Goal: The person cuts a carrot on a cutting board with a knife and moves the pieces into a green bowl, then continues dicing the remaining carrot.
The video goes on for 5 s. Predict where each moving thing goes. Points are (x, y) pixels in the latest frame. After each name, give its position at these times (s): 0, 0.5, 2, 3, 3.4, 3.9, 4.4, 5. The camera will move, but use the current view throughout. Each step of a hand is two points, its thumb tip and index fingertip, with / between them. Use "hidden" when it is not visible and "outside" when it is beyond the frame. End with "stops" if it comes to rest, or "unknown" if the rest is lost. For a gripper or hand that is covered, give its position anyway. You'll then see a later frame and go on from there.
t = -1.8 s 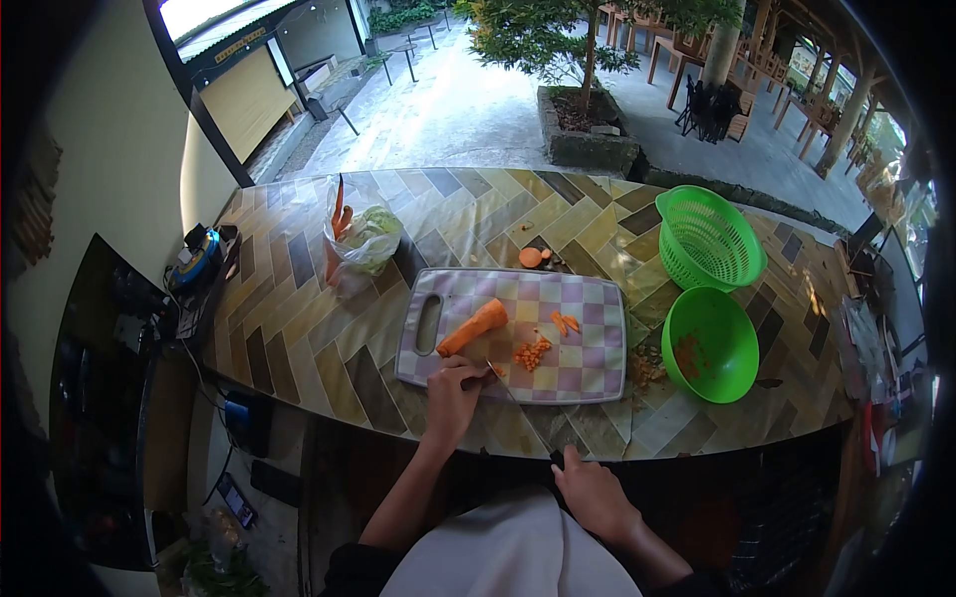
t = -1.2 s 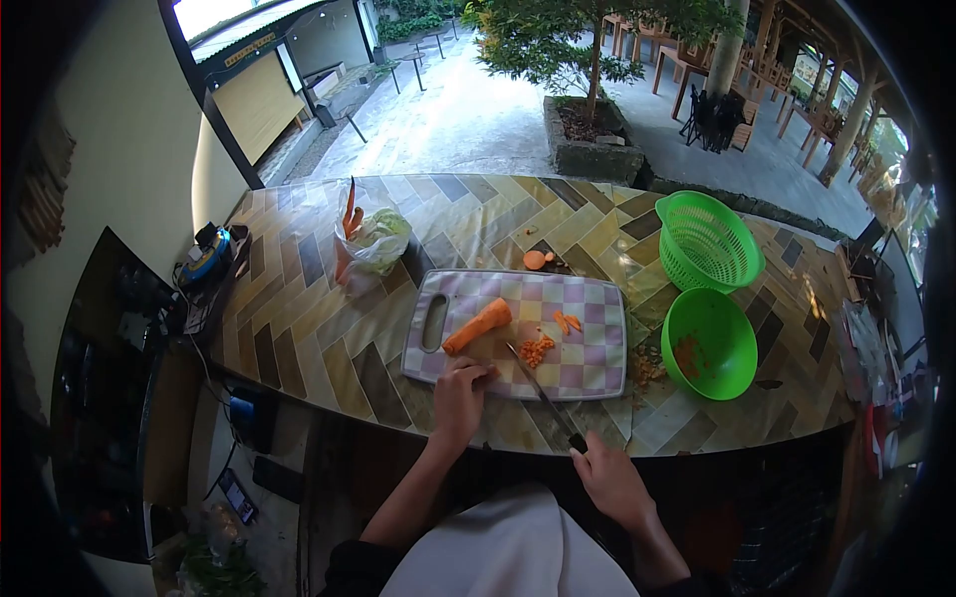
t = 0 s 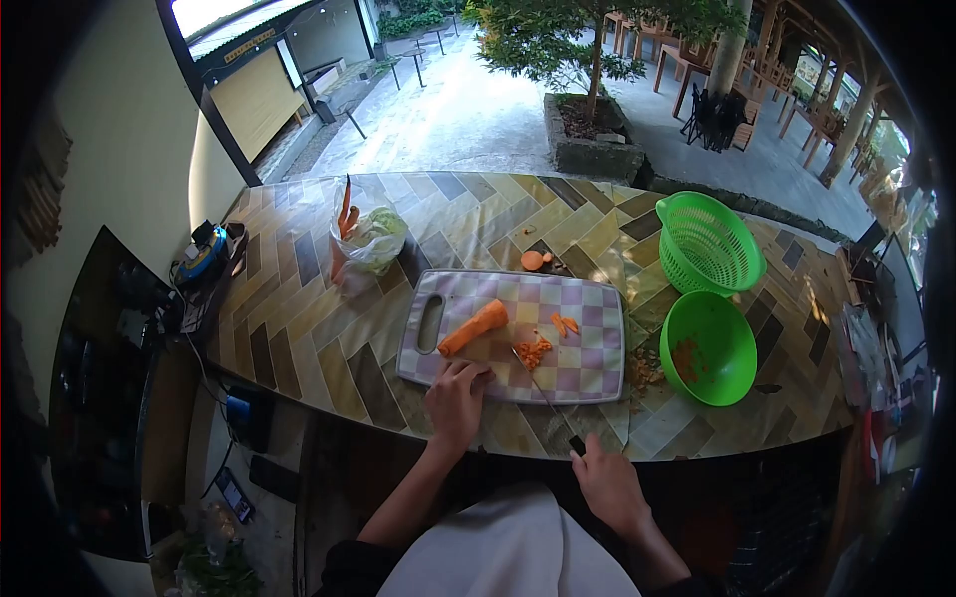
kitchen knife: (551, 407) (577, 417) (615, 405) (615, 406) (611, 405) (614, 414) (570, 417) (553, 405)
bunch of thin carrot strips: (565, 324) (565, 324) (565, 320) (563, 316) (568, 326) (569, 331) (505, 348) (490, 363)
left hand: (486, 378)/(484, 370) (516, 345)/(512, 331) (557, 333)/(557, 325) (564, 336)/(565, 326) (563, 331)/(574, 331) (556, 336)/(567, 336) (502, 356)/(506, 349) (493, 368)/(497, 354)
right hand: (571, 456)/(589, 455) (599, 465)/(616, 455) (625, 458)/(634, 459) (624, 459)/(634, 461) (624, 460)/(632, 464) (626, 466)/(633, 471) (592, 466)/(600, 465) (573, 453)/(583, 455)

